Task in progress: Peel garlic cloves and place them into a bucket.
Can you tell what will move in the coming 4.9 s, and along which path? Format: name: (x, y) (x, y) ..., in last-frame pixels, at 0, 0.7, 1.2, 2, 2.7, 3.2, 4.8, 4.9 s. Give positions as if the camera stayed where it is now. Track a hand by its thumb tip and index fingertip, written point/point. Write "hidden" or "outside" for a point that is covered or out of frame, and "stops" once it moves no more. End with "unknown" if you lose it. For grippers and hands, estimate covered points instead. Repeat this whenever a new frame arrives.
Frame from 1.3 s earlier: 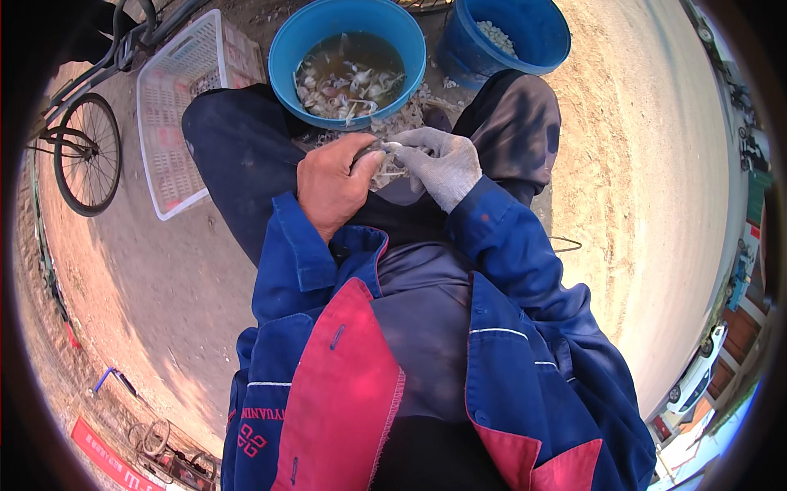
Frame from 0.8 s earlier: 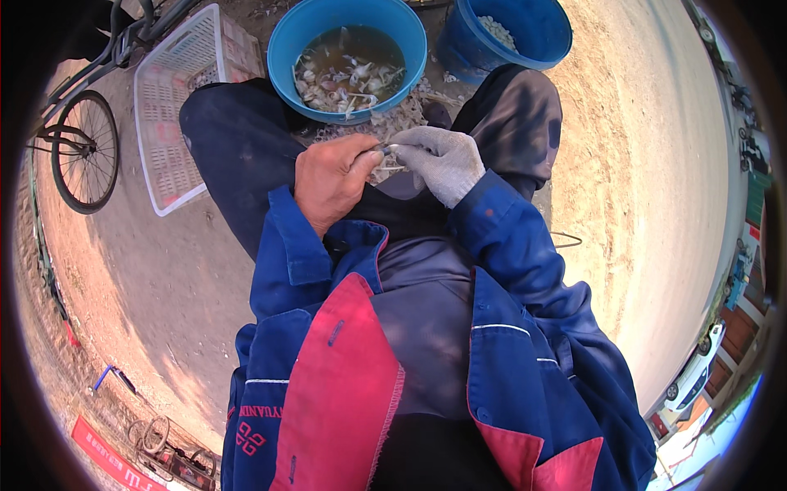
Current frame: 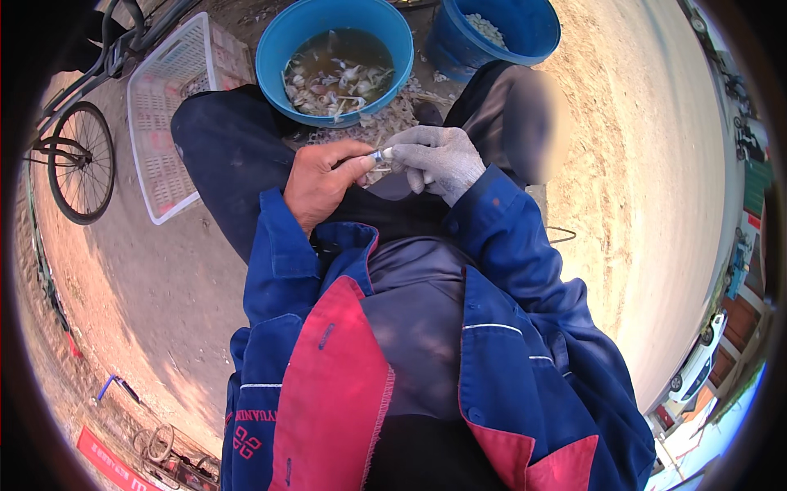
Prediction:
small metal peeling knife: (375, 156) (383, 160) (385, 157) (372, 150) (346, 133) (363, 131) (377, 129) (378, 134)
single white garlic clove: (387, 153) (397, 157) (397, 154) (381, 149) (393, 140) (418, 105) hidden hidden
handful of unpeeled garlic: (417, 178) (423, 178) (420, 177) (407, 178) (408, 167) (432, 136) (467, 70) (462, 77)
left hand: (370, 161)/(376, 154) (376, 165)/(386, 157) (377, 162)/(383, 153) (368, 156)/(371, 149) (344, 140)/(344, 134) (356, 137)/(354, 132) (364, 140)/(368, 132) (363, 140)/(364, 132)
right hand: (396, 152)/(388, 153) (406, 154)/(395, 154) (404, 151)/(394, 150) (389, 147)/(380, 147) (402, 143)/(385, 136) (427, 105)/(413, 101) (456, 29)/(445, 41) (447, 37)/(435, 50)

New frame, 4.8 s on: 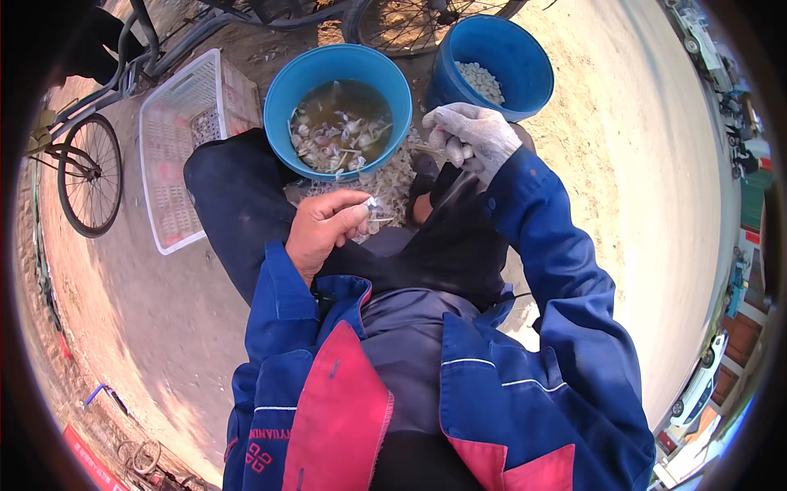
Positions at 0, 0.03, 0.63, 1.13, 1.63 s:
handful of unpeeled garlic: (453, 149) (447, 157) (396, 227) (395, 230) (397, 234)
right hand: (444, 108)/(433, 119) (434, 118)/(424, 130) (388, 195)/(369, 195) (385, 201)/(369, 202) (383, 205)/(370, 205)

